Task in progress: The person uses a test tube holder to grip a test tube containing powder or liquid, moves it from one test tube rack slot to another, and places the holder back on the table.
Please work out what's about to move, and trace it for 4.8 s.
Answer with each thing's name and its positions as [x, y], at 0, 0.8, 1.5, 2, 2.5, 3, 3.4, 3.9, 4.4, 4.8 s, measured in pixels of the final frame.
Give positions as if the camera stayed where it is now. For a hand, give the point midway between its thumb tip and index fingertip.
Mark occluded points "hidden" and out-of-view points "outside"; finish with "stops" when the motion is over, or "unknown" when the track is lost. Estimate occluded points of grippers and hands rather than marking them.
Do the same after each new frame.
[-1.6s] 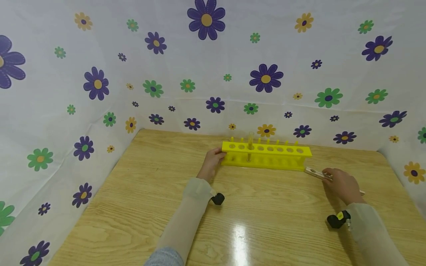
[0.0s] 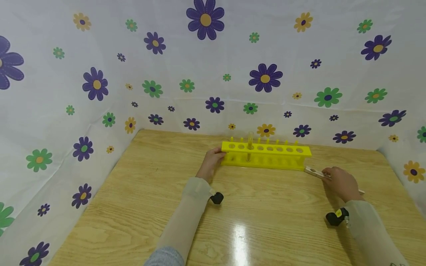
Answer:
wooden test tube holder: [331, 178] [332, 180] [334, 180] [337, 181] [339, 181] [344, 180] [350, 174] [355, 169] [354, 160] [351, 154]
right hand: [309, 175] [311, 175] [313, 175] [315, 177] [316, 176] [319, 177] [326, 174] [329, 166] [329, 160] [328, 156]

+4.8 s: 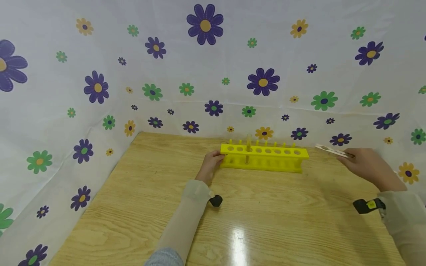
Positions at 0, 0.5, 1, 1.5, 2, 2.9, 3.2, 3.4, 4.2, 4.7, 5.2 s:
wooden test tube holder: [347, 156] [337, 151] [327, 148] [320, 149] [313, 142] [300, 134] [296, 129] [291, 127] [276, 128] [272, 130] [271, 132]
right hand: [325, 158] [315, 152] [308, 151] [300, 150] [297, 147] [285, 140] [282, 135] [276, 133] [263, 133] [259, 136] [258, 137]

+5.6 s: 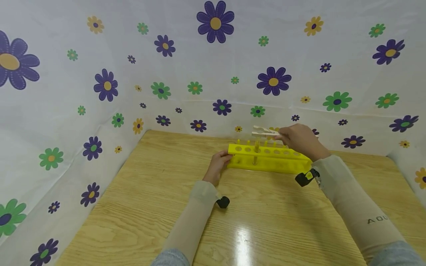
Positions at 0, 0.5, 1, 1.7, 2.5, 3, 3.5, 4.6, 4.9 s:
wooden test tube holder: [281, 134] [280, 136] [280, 138] [280, 140] [278, 143] [277, 146] [277, 147] stops
right hand: [268, 140] [267, 142] [267, 144] [267, 145] [264, 147] [264, 150] [265, 152] stops

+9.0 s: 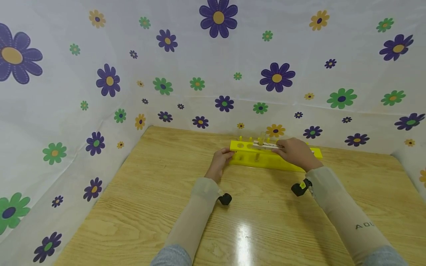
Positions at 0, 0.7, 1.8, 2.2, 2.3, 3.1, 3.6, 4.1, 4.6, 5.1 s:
wooden test tube holder: [281, 147] [281, 144] [283, 139] [283, 137] [284, 137] [285, 133] [288, 132] [290, 131] [297, 130] [310, 130]
glass test tube with brownish contents: [260, 145] [260, 142] [262, 138] [263, 137] [263, 136] [264, 133] [265, 131] [268, 130] [273, 128] [286, 126]
right hand: [265, 151] [266, 148] [267, 144] [268, 143] [268, 143] [269, 138] [270, 136] [273, 135] [280, 135] [292, 134]

